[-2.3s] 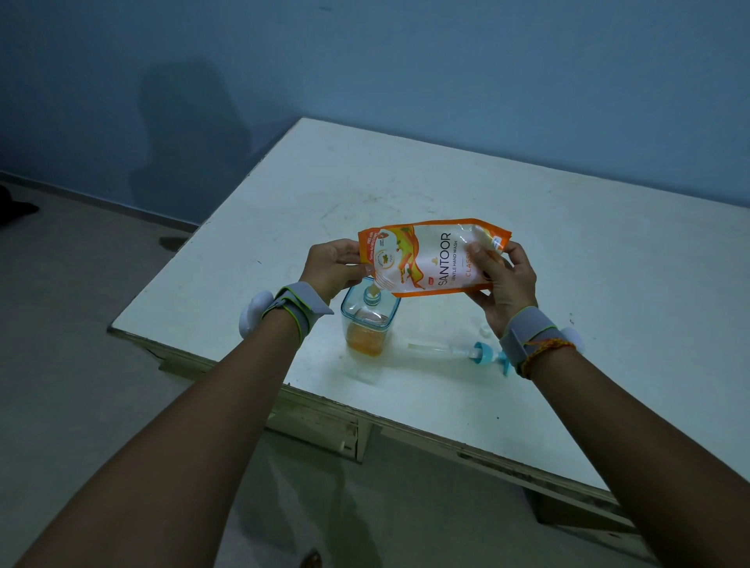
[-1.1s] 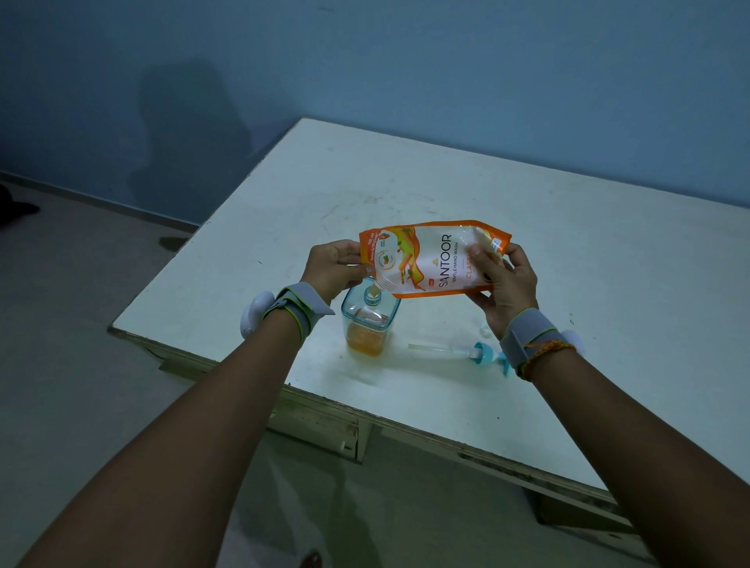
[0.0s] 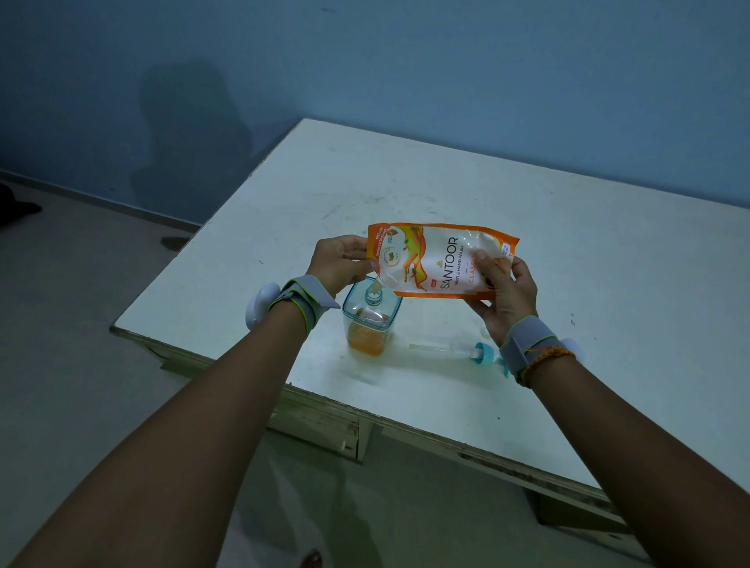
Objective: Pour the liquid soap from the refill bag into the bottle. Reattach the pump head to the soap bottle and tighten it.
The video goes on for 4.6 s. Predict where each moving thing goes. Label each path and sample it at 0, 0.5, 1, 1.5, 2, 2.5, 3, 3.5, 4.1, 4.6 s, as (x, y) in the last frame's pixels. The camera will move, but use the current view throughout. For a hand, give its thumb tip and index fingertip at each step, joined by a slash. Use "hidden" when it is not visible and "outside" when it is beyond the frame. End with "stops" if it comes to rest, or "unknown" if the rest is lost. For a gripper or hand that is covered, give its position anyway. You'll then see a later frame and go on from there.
orange soap refill pouch: (441, 260) (445, 261) (442, 265) (440, 265) (441, 265) (427, 263) (421, 269) (433, 272) (442, 281) (444, 281)
small white spout cap: hidden hidden hidden hidden hidden hidden hidden hidden (487, 331) (491, 300)
left hand: (377, 264)/(376, 250) (382, 259)/(381, 247) (385, 261)/(384, 247) (386, 261)/(384, 248) (388, 257)/(387, 243) (392, 238)/(385, 207) (375, 234)/(388, 231) (414, 218)/(415, 214) (435, 235)/(436, 235) (442, 241)/(441, 239)
right hand: (472, 254)/(488, 255) (473, 260)/(487, 262) (469, 269)/(481, 271) (466, 273)/(474, 278) (464, 275)/(467, 282) (447, 279)/(446, 285) (441, 285)/(436, 296) (440, 283)/(428, 315) (525, 331)/(527, 329) (479, 326)/(478, 318)

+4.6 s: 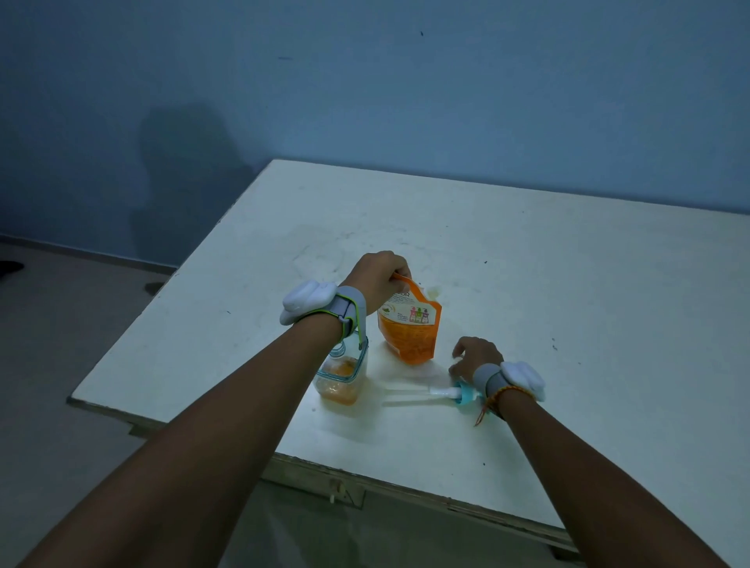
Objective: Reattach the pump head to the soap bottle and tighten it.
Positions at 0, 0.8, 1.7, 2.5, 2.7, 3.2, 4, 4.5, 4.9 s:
small white spout cap: (464, 336) (459, 272) hidden (440, 295) (438, 299) (440, 301) (445, 302) (440, 305) (440, 305)
left hand: (403, 282)/(403, 278) (410, 285)/(412, 284) (425, 302)/(419, 289) (426, 304)/(420, 294) (424, 304)/(418, 296) (422, 308)/(416, 300) (419, 306)/(415, 299) (409, 312)/(415, 268) (362, 281)/(353, 259)
right hand: (457, 361)/(456, 352) (454, 274)/(462, 274) (433, 279)/(448, 294) (431, 281)/(445, 304) (438, 280)/(443, 289) (435, 285)/(449, 310) (432, 290)/(441, 302) (473, 384)/(479, 357) (449, 397)/(455, 384)

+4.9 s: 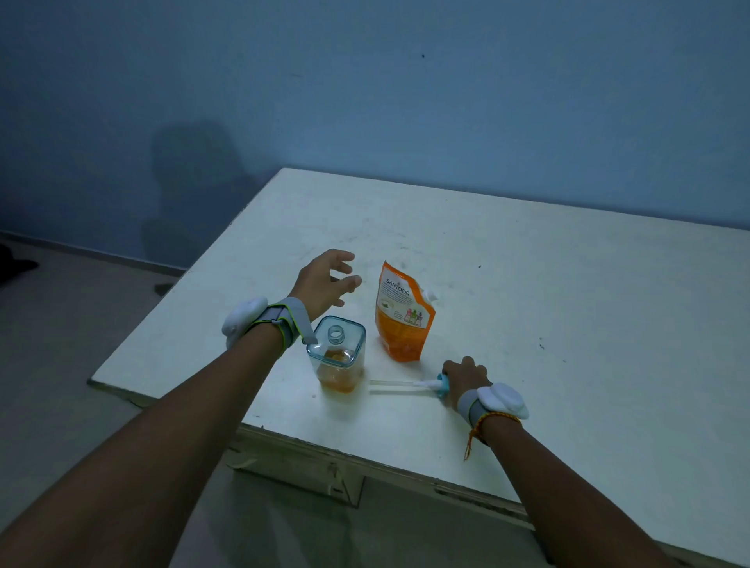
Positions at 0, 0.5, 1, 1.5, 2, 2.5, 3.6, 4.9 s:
blue pump head with tube: (442, 384) (429, 388) (407, 323) (359, 304) (331, 312) (319, 320) (321, 336) (323, 338)
left hand: (360, 275)/(353, 256) (352, 342)/(335, 298) (328, 361)/(305, 312) (329, 367)/(309, 325) (339, 356)/(309, 322) (335, 359)/(321, 322) stops
right hand: (439, 387)/(446, 376) (430, 393)/(437, 374) (414, 329)/(416, 294) (368, 307)/(370, 280) (345, 307)/(346, 291) (331, 312)/(331, 304) (328, 344)/(322, 323) (325, 324)/(326, 319)

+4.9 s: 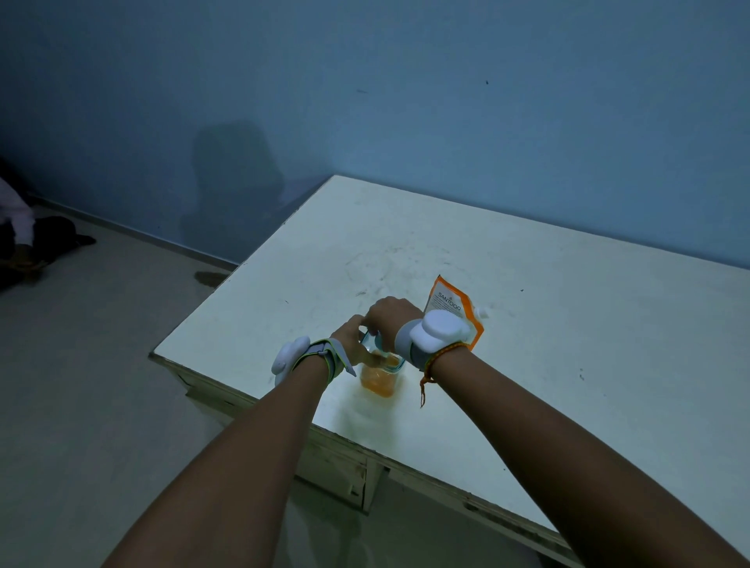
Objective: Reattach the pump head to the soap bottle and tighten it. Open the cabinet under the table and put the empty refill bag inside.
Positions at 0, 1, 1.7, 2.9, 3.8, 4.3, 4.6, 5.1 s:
orange soap refill pouch: (452, 319) (452, 319) (452, 319) (460, 332) (454, 504) outside outside outside
left hand: (383, 360)/(369, 325) (378, 360)/(368, 321) (376, 352)/(368, 317) (374, 345)/(367, 307) (400, 421)/(393, 373) (290, 562)/(297, 520) outside/(283, 536) (306, 546)/(315, 527)
right hand: (379, 328)/(379, 323) (380, 324)/(381, 320) (376, 329)/(376, 322) (455, 304)/(458, 294) (416, 418)/(425, 407) outside outside outside

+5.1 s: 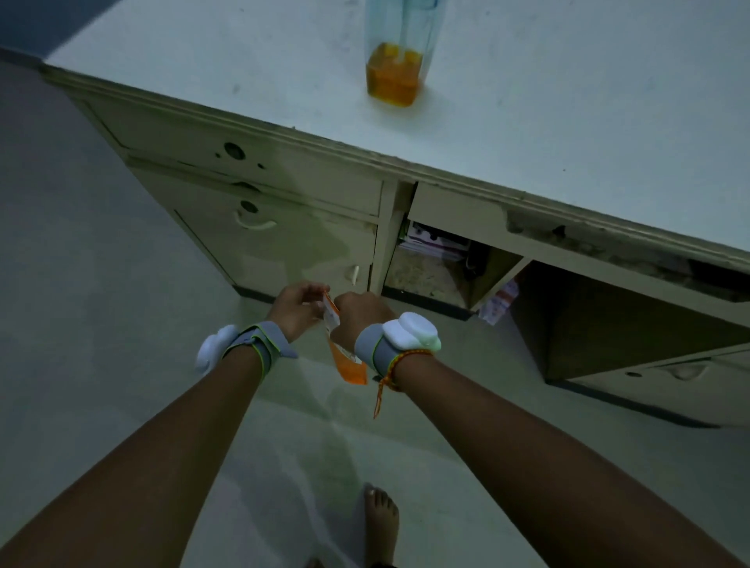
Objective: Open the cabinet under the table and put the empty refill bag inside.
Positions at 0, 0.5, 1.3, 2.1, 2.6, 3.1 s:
orange soap refill pouch: (345, 347) (361, 339) (380, 338) (365, 360) (321, 347) (296, 321)
cream cabinet door: (287, 267) (291, 263) (296, 259) (270, 292) (239, 312) (223, 314)
left hand: (316, 306)/(323, 293) (365, 275)/(354, 270) (385, 265)/(362, 274) (321, 314)/(316, 338) (283, 357)/(275, 359) (233, 333)/(216, 329)
right hand: (335, 318)/(340, 318) (358, 318)/(358, 314) (376, 321)/(374, 316) (359, 346)/(360, 337) (321, 336)/(319, 326) (301, 312)/(303, 306)

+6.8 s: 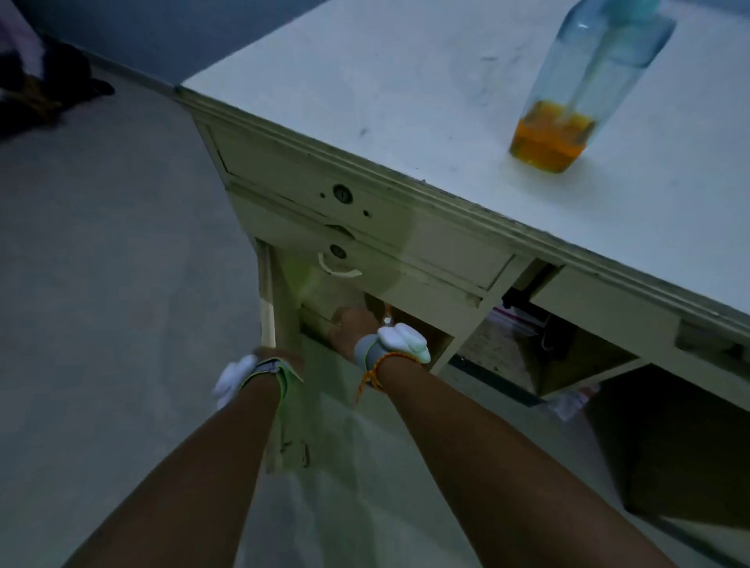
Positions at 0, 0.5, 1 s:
right hand: (327, 329)/(337, 317) (349, 333)/(349, 325) (396, 334)/(402, 351)

